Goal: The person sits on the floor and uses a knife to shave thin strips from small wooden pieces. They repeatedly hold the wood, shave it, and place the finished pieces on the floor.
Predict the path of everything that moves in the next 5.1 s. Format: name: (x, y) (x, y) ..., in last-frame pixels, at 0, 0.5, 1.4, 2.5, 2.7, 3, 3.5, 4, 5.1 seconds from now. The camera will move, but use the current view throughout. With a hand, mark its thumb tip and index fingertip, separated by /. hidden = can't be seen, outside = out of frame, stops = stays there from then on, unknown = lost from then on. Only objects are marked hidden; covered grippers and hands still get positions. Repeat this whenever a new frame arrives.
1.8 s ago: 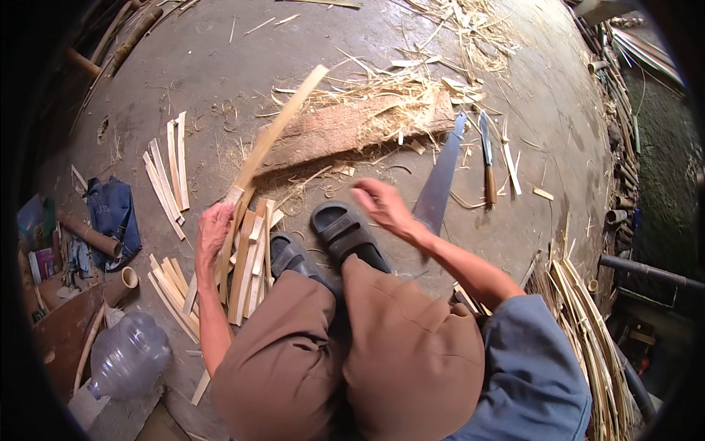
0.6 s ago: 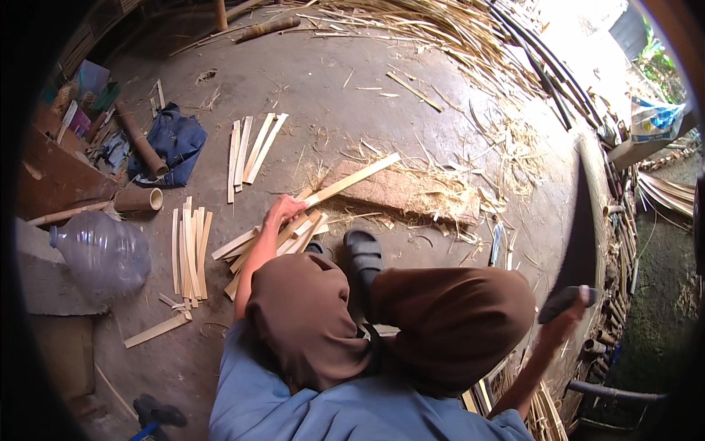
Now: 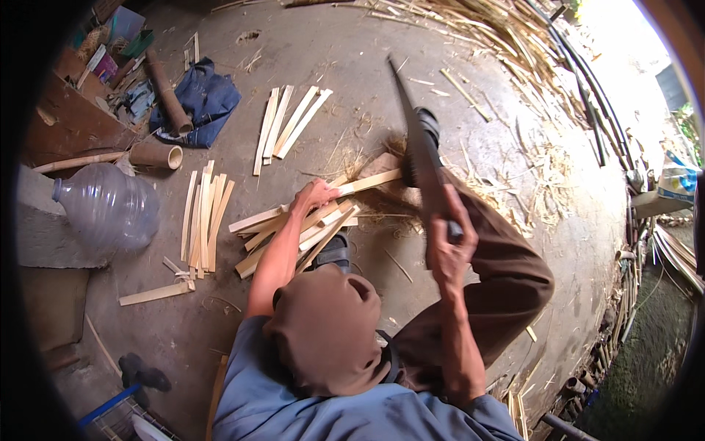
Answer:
hand saw: (425, 165) (367, 192) (366, 209) (362, 194) (361, 195) (363, 192) (361, 188) (363, 192) (582, 193)
flat pale bamboo strip: (369, 182) (377, 183) (376, 181) (377, 180) (378, 180) (380, 179) (381, 178) (381, 174) (380, 169)
left hand: (340, 194)/(327, 204) (343, 190)/(330, 198) (342, 188)/(328, 200) (341, 188)/(327, 197) (341, 188)/(327, 198) (345, 188)/(329, 197) (344, 187)/(330, 196) (344, 181)/(329, 192) (362, 192)/(348, 179)
right hand: (441, 217)/(450, 187) (377, 235)/(379, 214) (379, 258)/(379, 233) (380, 241)/(378, 212) (380, 249)/(376, 214) (383, 243)/(377, 206) (381, 236)/(376, 201) (388, 250)/(383, 214) (589, 245)/(604, 220)

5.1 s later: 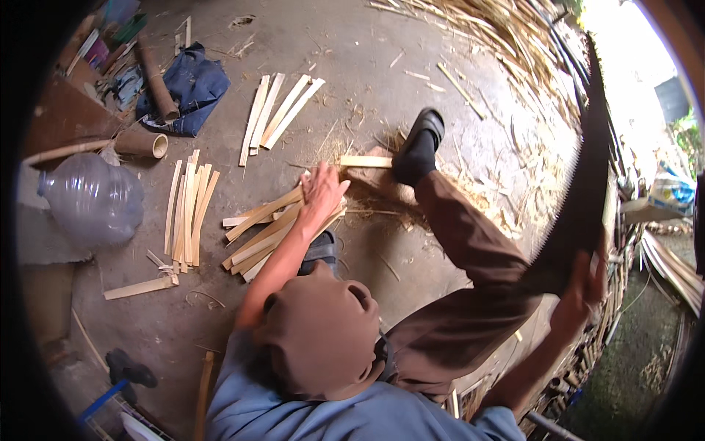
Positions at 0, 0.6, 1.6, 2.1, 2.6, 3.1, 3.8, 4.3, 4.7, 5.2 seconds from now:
hand saw: (580, 204) hidden (498, 322) stops
long knife with wooden handle: hidden hidden (489, 280) (495, 285) (411, 211) (378, 200) (405, 198) (404, 206) (415, 193) (474, 197)
flat pale bamboo strip: (369, 162) (387, 156) (324, 108) (394, 170) (411, 170) (414, 172) (407, 167) (397, 151) (399, 184) (404, 150)
left hand: (349, 185)/(335, 171) (355, 181)/(351, 174) (269, 107)/(264, 94) (349, 142)/(348, 131) (364, 139)/(360, 157) (366, 147)/(357, 171) (359, 141)/(347, 162) (366, 120)/(360, 110) (395, 189)/(393, 181) (394, 159)/(394, 151)
right hand: (584, 257)/(600, 233) (504, 355)/(511, 345) (477, 302)/(485, 298) (481, 299)/(477, 299) (412, 237)/(413, 226) (393, 225)/(388, 229) (407, 219)/(404, 226) (409, 233)/(396, 243) (433, 223)/(434, 213) (467, 218)/(468, 220)

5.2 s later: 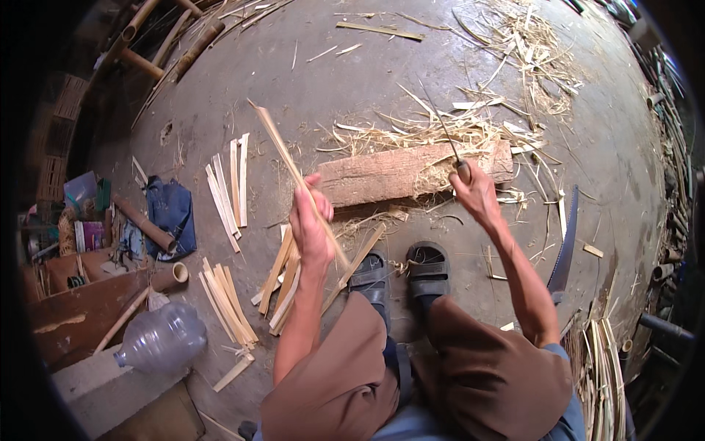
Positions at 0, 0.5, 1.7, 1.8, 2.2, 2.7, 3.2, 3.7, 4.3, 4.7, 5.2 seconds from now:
long knife with wooden handle: (451, 143) (409, 195) (392, 209) (397, 202) (413, 179) (442, 125) (458, 149) (439, 186) (479, 154) (487, 168) (483, 170)
flat pale bamboo strip: (302, 185) (315, 174) (341, 193) (342, 191) (326, 193) (353, 264) (334, 268) (298, 200) (309, 191) (308, 187) (251, 195)
left hand: (309, 194)/(313, 176) (250, 168)/(251, 155) (279, 201)/(301, 206) (281, 198)/(302, 202) (331, 188)/(332, 179) (350, 268)/(359, 248) (336, 268)/(339, 248) (288, 193)/(290, 193) (289, 182)/(286, 177) (285, 175)/(288, 175) (236, 183)/(240, 182)
right hand: (455, 174)/(461, 173) (420, 232)/(424, 219) (391, 236)/(401, 235) (404, 232)/(413, 232) (430, 216)/(431, 202) (448, 166)/(443, 167) (458, 172)/(458, 174) (429, 233)/(428, 217) (448, 208)/(452, 224) (445, 224)/(452, 233) (464, 215)/(469, 199)

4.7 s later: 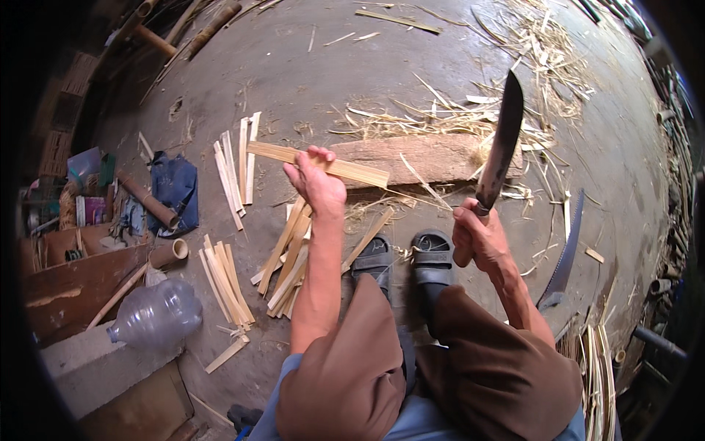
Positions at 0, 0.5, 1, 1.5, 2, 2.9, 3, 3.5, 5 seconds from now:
long knife with wooden handle: (500, 157) (495, 160) (394, 165) (456, 161) (420, 184) (407, 210) (414, 206) (470, 153) (423, 160)
flat pale bamboo strip: (319, 164) (261, 169) (334, 179) (358, 162) (319, 158) (334, 172) (349, 162) (386, 151) (418, 178)
left hand: (297, 150)/(300, 151) (247, 155)/(251, 155) (296, 157)/(316, 147) (330, 131)/(348, 126) (322, 154)/(320, 156) (347, 166)/(335, 151) (349, 159)/(343, 145) (371, 148)/(392, 149) (406, 166)/(414, 179)
right hand: (456, 209)/(462, 219) (475, 202)/(480, 188) (388, 212)/(393, 226) (415, 216)/(422, 231) (434, 217)/(436, 212) (431, 234)/(435, 243) (433, 236)/(437, 248) (465, 210)/(468, 177) (451, 207)/(431, 184)

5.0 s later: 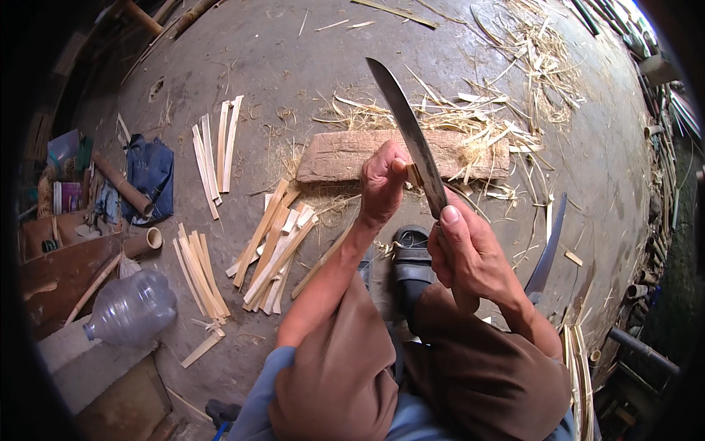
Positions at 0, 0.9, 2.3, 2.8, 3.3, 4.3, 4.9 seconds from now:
long knife with wooden handle: (421, 157) (417, 163) (407, 148) (420, 168) (359, 176) (363, 177) (354, 190)
flat pale bamboo strip: (411, 174) (396, 165) (402, 163) (411, 166) (381, 185) (371, 186) (346, 180)
left hand: (401, 161)/(406, 174) (476, 68)/(453, 32) (374, 101)/(361, 117) (436, 85)/(416, 84) (381, 194)/(369, 207) (360, 199)/(357, 206) (308, 189)/(322, 194)
right hand: (448, 208)/(427, 181) (435, 203)/(421, 173) (413, 211)/(419, 172) (426, 216)/(426, 208) (390, 235)/(388, 217) (378, 224)/(377, 214) (363, 211)/(373, 210)

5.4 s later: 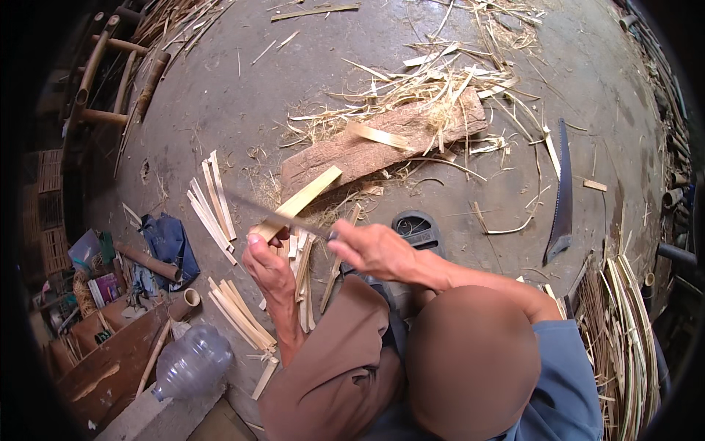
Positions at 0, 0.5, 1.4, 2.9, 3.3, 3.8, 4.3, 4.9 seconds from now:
long knife with wooden handle: (292, 222) (350, 145) (329, 151) (326, 159) (306, 136) (315, 149) (311, 152) (319, 148)
flat pale bamboo strip: (297, 203) (278, 175) (345, 163) (317, 179) (326, 155) (339, 158) (336, 161) (348, 156)
left hand: (254, 234)/(278, 226) (219, 197)/(260, 162) (329, 159)/(350, 159) (289, 37)/(285, 19) (305, 154)/(333, 156) (318, 155)/(342, 164) (318, 157)/(341, 167) (330, 154)/(347, 160)
right hand: (338, 243)/(350, 236) (378, 195)/(374, 171) (362, 182)/(367, 214) (347, 193)/(340, 164) (343, 184)/(326, 160) (346, 180)/(341, 189) (341, 195)/(334, 172) (352, 197)/(345, 159)

